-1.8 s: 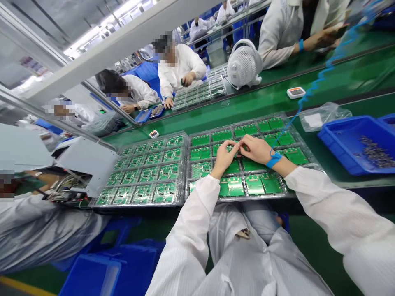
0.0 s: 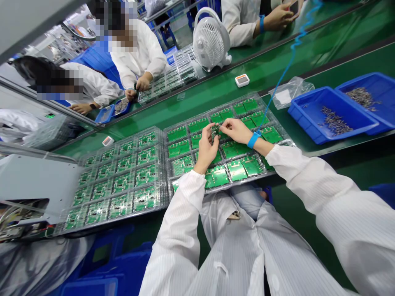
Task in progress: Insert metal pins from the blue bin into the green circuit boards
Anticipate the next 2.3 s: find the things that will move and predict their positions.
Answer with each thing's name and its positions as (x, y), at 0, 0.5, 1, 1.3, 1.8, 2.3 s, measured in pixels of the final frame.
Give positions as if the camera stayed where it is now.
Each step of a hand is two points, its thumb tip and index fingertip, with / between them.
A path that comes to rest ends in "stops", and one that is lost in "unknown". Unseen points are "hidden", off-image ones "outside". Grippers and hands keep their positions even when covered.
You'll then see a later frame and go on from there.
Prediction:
green circuit board: (215, 132) (214, 133) (182, 135) (174, 168) (179, 172) (179, 168)
left hand: (221, 134)/(216, 124) (220, 135)/(217, 124) (187, 136)/(175, 125) (172, 168)/(165, 156) (190, 169)/(183, 158) (271, 193)/(276, 185)
right hand: (218, 129)/(223, 131) (216, 129)/(222, 131) (214, 128)/(219, 131) (216, 131)/(219, 135) (223, 141)/(224, 142) (229, 145)/(231, 150)

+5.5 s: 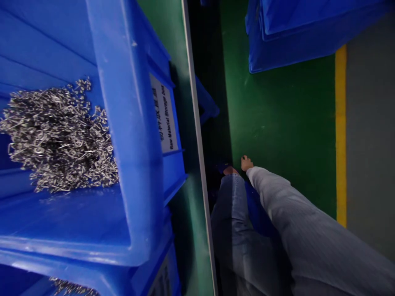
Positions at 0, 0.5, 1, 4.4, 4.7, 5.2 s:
right hand: (239, 165)/(240, 160) (237, 163)/(239, 160) (259, 182)/(241, 166) (254, 165)/(245, 149) unknown

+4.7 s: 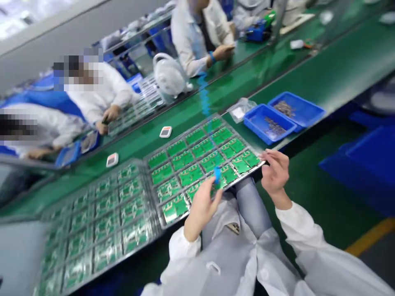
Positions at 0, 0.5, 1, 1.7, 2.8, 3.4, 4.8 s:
left hand: (220, 191)/(218, 181) (206, 195)/(208, 191) (215, 207)/(204, 191) (219, 182)/(214, 177) (235, 199)/(228, 186) (240, 197)/(239, 193) (263, 212)/(264, 207)
right hand: (263, 167)/(260, 156) (223, 192)/(215, 188) unknown

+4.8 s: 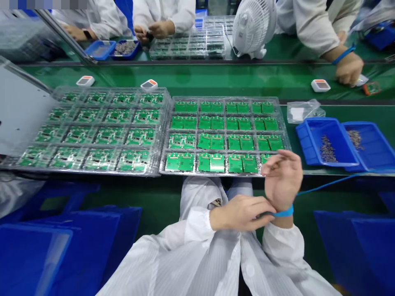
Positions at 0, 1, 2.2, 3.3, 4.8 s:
green circuit board: (180, 162) (182, 161) (185, 157) (210, 150) (216, 161)
left hand: (273, 221)/(273, 216) (184, 162)/(177, 157) (180, 150)/(179, 149) (212, 151)/(214, 154) (217, 159)/(218, 158)
right hand: (283, 160)/(271, 150) (237, 157)/(237, 160) (230, 156)/(232, 153) (225, 153)/(223, 151) (219, 159)/(221, 161)

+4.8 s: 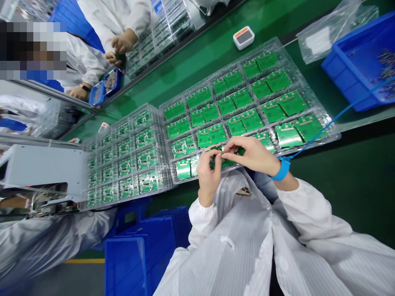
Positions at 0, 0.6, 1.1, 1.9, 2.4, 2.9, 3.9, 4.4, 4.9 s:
green circuit board: (217, 159) (219, 155) (222, 158) (227, 156) (221, 159) (218, 157) (219, 152) (195, 153) (217, 156)
left hand: (219, 155)/(220, 152) (223, 159)/(219, 143) (227, 161)/(227, 143) (231, 158)/(221, 146) (227, 161)/(216, 157) (222, 159)/(211, 157) (223, 152)/(218, 139) (199, 155)/(193, 147) (220, 158)/(212, 156)
right hand: (220, 155)/(225, 155) (226, 145)/(230, 148) (226, 144)/(231, 147) (225, 145)/(229, 144) (222, 150)/(223, 145) (223, 149)/(222, 148) (224, 144)/(226, 143) (229, 139)/(229, 139) (223, 160)/(224, 151)

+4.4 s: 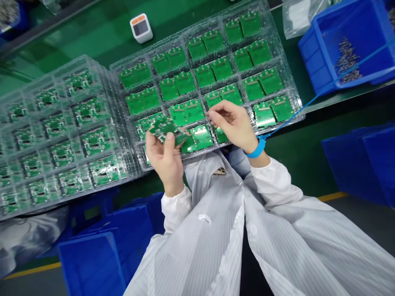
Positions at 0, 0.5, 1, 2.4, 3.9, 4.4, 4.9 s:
green circuit board: (167, 132) (195, 135) (203, 120) (205, 110) (207, 109) (208, 111) (212, 111)
left hand: (173, 134)/(164, 125) (198, 138)/(189, 137) (225, 178)/(226, 176) (208, 166)/(209, 164) (226, 184)/(218, 184) (238, 190)/(237, 188) (216, 157)/(222, 159)
right hand: (209, 115)/(208, 116) (201, 139)/(202, 130) (210, 122)/(212, 122) (209, 117)/(219, 118) (205, 113)/(219, 114) (212, 114)/(220, 117) (214, 111)/(219, 113)

